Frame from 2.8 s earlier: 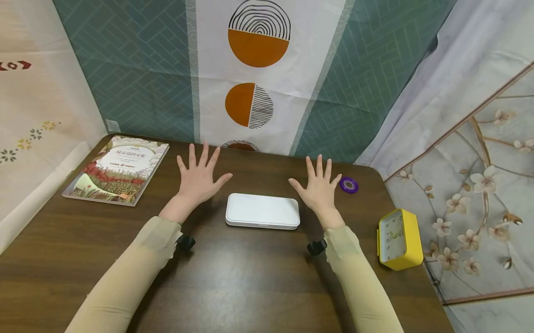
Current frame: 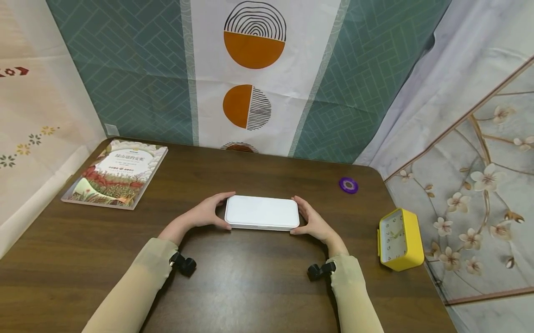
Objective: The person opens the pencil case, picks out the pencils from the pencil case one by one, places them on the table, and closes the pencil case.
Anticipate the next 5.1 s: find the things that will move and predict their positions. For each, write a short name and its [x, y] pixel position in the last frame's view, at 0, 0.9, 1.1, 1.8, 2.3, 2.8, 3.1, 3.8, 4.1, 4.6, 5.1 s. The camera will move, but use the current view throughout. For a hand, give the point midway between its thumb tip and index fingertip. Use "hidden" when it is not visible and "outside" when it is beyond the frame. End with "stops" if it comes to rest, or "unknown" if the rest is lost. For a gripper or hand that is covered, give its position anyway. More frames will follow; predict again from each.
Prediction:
white hinged pencil case: [262, 213] [262, 213] [262, 213] [263, 213] [263, 212] [262, 207] [263, 204] stops
left hand: [231, 209] [231, 209] [231, 208] [232, 209] [231, 198] [232, 180] [231, 172] [230, 173] stops

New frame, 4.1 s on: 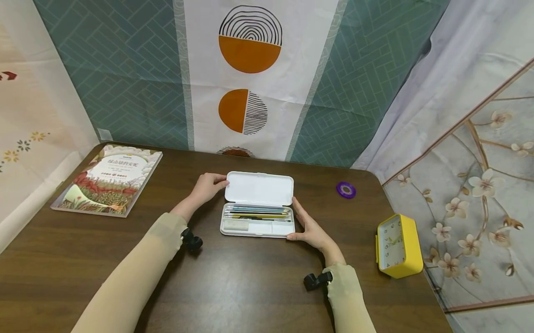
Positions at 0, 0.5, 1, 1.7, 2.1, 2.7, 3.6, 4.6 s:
left hand: [225, 180] [226, 181] [226, 181] [225, 182] [225, 182] [225, 171] [250, 212] [252, 216]

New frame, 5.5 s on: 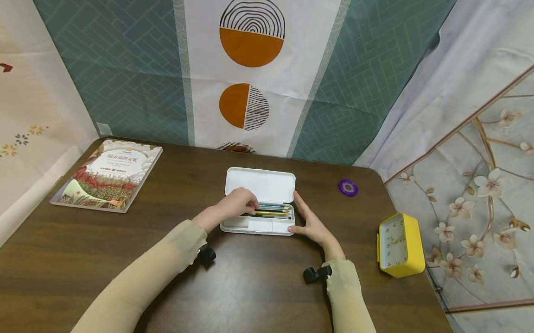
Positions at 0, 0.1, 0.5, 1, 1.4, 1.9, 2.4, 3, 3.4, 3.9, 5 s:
yellow pencil: hidden hidden hidden hidden hidden hidden hidden [258, 212] [258, 212] [259, 211] [219, 171]
left hand: [254, 212] [254, 211] [254, 208] [255, 210] [256, 210] [256, 210] [256, 210] [256, 211] [256, 212] [256, 211] [211, 171]

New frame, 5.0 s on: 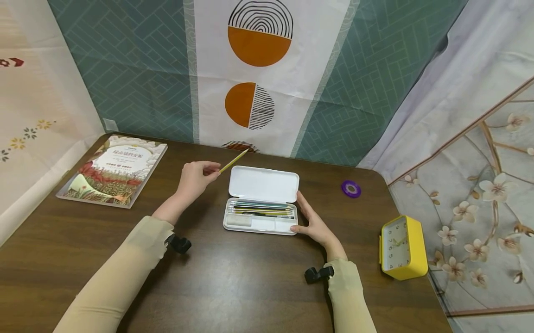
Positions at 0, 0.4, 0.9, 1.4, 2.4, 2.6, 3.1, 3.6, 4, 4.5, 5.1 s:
yellow pencil: [224, 169] [213, 179] [212, 191] stops
left hand: [216, 169] [207, 178] [213, 186] [216, 189] [214, 189] [215, 184] [243, 185] [256, 201] [254, 207] stops

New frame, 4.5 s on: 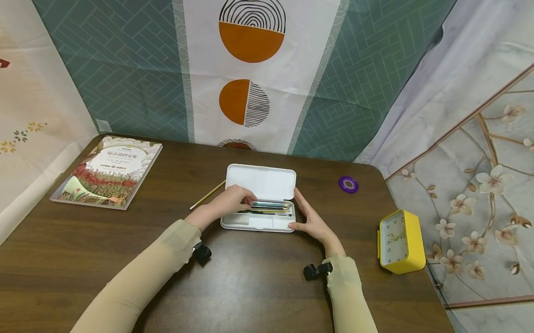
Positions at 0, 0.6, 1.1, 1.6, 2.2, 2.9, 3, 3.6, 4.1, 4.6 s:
black pencil: hidden [256, 202] [256, 199] [247, 183] [218, 171] [205, 179] [205, 180] [205, 185] stops
left hand: [250, 206] [251, 205] [250, 201] [238, 180] [208, 170] [198, 178] [198, 180] [200, 183] stops

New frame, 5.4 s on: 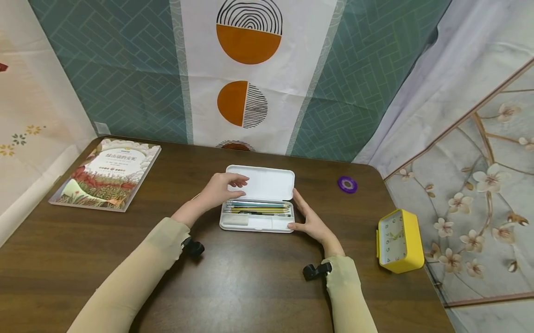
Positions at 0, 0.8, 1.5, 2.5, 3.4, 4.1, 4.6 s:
left hand: [244, 187] [257, 202] [258, 203] [256, 205] [257, 205] [259, 200] [248, 193]

